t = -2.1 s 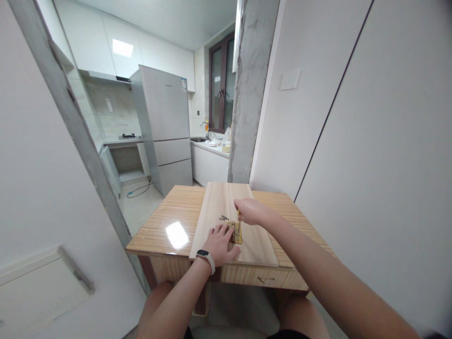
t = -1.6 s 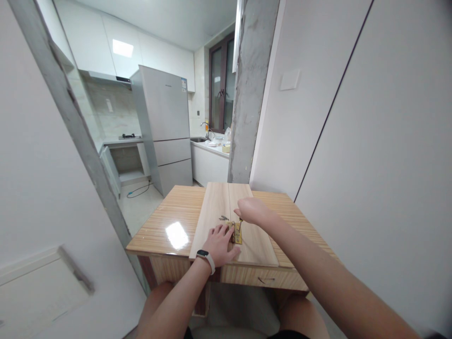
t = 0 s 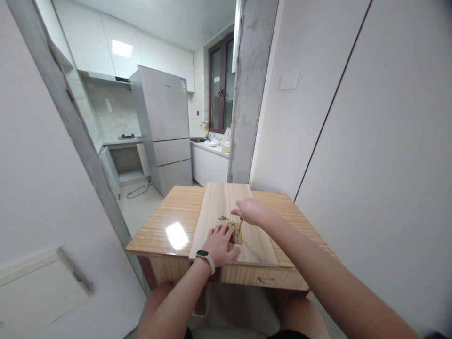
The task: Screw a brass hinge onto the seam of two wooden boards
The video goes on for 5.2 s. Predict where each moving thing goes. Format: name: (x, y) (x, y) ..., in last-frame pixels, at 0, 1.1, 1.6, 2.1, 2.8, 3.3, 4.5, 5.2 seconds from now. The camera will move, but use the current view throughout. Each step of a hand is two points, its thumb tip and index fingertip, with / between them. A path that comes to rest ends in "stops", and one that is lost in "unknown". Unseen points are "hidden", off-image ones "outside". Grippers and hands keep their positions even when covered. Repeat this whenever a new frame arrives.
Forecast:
yellow and black screwdriver: (242, 219) hidden (241, 218) (242, 214) (260, 229) (270, 242) (271, 249) (250, 231)
small metal screw: hidden hidden (238, 235) (238, 234) hidden hidden (220, 219) hidden
left hand: (240, 248)/(236, 229) (240, 248)/(236, 229) (240, 248)/(236, 229) (240, 248)/(236, 229) (239, 232)/(243, 235) (242, 232)/(240, 235) (218, 217)/(219, 218) (219, 233)/(224, 232)

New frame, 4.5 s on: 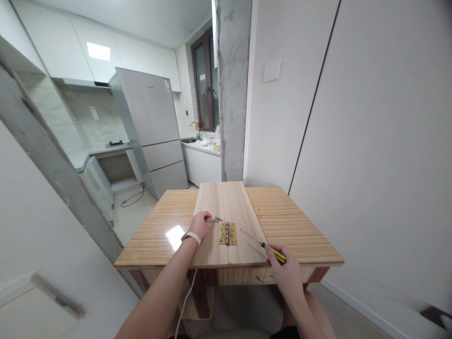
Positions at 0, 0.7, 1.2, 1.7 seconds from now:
yellow and black screwdriver: (266, 247) (241, 232) (236, 227) (222, 225)
left hand: (211, 219)/(213, 220) (212, 236)/(217, 234) (212, 241)/(219, 235) (214, 243)/(220, 236)
right hand: (269, 247)/(269, 249) (238, 233)/(238, 234) (231, 227)/(234, 230) (217, 225)/(225, 222)

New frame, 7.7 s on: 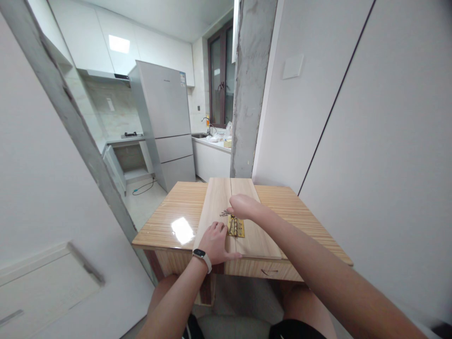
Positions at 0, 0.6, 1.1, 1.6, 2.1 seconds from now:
left hand: (241, 255)/(231, 233) (241, 253)/(232, 235) (241, 248)/(232, 230) (241, 249)/(233, 221) (241, 248)/(233, 222)

